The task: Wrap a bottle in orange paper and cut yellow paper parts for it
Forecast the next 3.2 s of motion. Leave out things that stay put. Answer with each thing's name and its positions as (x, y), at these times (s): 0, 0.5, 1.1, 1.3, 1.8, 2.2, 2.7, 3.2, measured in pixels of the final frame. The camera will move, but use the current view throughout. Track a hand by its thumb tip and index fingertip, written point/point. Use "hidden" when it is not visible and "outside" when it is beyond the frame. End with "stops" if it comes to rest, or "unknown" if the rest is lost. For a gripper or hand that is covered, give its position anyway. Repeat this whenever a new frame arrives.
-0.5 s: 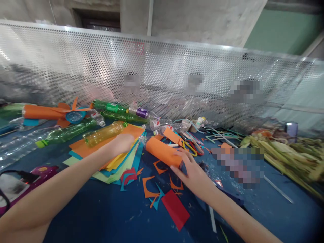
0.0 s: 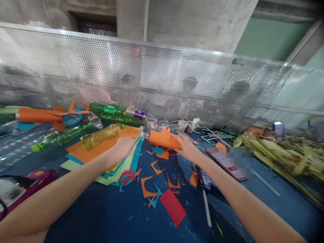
yellow paper sheet: (116, 165) (116, 165) (116, 165) (116, 165) (116, 165) (117, 150) (120, 144) (127, 134)
right hand: (177, 147)/(172, 135) (175, 147)/(171, 132) (175, 150)/(166, 140) (177, 148)/(169, 140) stops

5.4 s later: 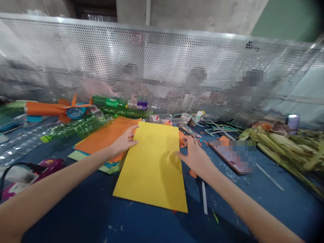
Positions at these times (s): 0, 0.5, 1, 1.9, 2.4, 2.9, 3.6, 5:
left hand: (140, 141)/(140, 127) (139, 184)/(143, 174) (136, 189)/(144, 177) (136, 181)/(141, 171) (136, 180)/(143, 184) (134, 180)/(143, 182) (139, 186)/(151, 188) (138, 185)/(152, 187)
right hand: (176, 152)/(179, 143) (170, 216)/(166, 200) (174, 189)/(171, 188) (178, 177)/(176, 173) (178, 177)/(177, 173) (177, 177)/(177, 173) (160, 200)/(151, 190) (181, 195)/(183, 201)

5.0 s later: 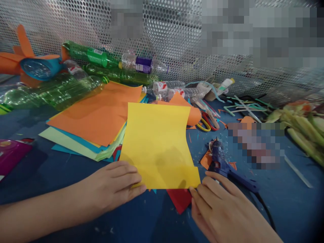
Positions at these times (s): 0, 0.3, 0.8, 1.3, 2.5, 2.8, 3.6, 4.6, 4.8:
yellow paper sheet: (157, 145) (157, 145) (157, 146) (156, 147) (157, 155) (157, 153) (156, 146) (172, 66) (147, 87)
left hand: (131, 190)/(151, 191) (131, 190)/(152, 192) (131, 190)/(149, 191) (106, 193)/(110, 207) (135, 203)/(141, 176) (134, 193)/(142, 170) (130, 186)/(141, 166) (210, 142)/(200, 112) (171, 120)/(162, 104)
right hand: (192, 199)/(192, 204) (205, 200)/(205, 208) (169, 202)/(160, 191) (170, 197)/(159, 190) (170, 199)/(174, 182) (169, 194)/(165, 173) (171, 183)/(167, 167) (228, 94)/(227, 98) (205, 107)/(200, 106)

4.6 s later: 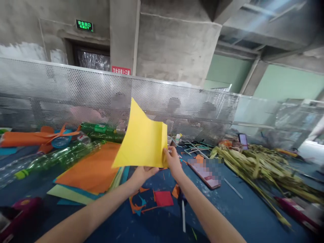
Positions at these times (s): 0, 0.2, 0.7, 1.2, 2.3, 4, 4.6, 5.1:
yellow paper sheet: (143, 140) (134, 147) (137, 153) (135, 156) (135, 157) (128, 154) (123, 131) (133, 142)
scissors with red and yellow handles: (172, 162) (172, 162) (172, 162) (171, 161) (170, 160) (161, 167) hidden hidden
left hand: (157, 167)/(156, 157) (146, 163)/(142, 155) (146, 166)/(145, 160) (143, 167)/(142, 160) (145, 167)/(142, 160) (136, 161)/(135, 156) (129, 139)/(128, 135) (140, 145)/(140, 143)
right hand: (164, 148)/(167, 149) (159, 154)/(159, 154) (155, 160)/(157, 158) (166, 159)/(165, 158) (171, 162)/(173, 159) (159, 154)/(151, 165) unknown

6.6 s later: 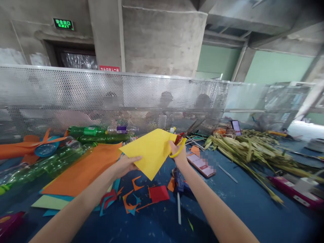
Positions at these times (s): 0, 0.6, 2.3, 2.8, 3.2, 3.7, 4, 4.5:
yellow paper sheet: (151, 151) (151, 150) (116, 128) (124, 130) (123, 130) (122, 130) (123, 131) (126, 131)
scissors with red and yellow handles: (181, 140) (179, 141) (141, 168) (144, 166) stops
left hand: (142, 157)/(143, 150) (143, 160)/(145, 152) (127, 139)/(125, 133) (130, 140)/(128, 135) stops
right hand: (169, 141)/(173, 135) (165, 141)/(170, 134) (137, 164)/(135, 174) (138, 162)/(138, 170) (138, 162)/(138, 171) (137, 162)/(138, 171) (138, 162)/(139, 170) (142, 158)/(142, 169)

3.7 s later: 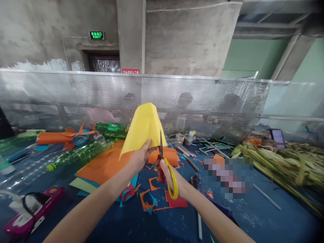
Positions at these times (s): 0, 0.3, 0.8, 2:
right hand: (157, 163)/(158, 172) (159, 162)/(159, 171) (163, 159)/(161, 171) (163, 160)/(164, 173)

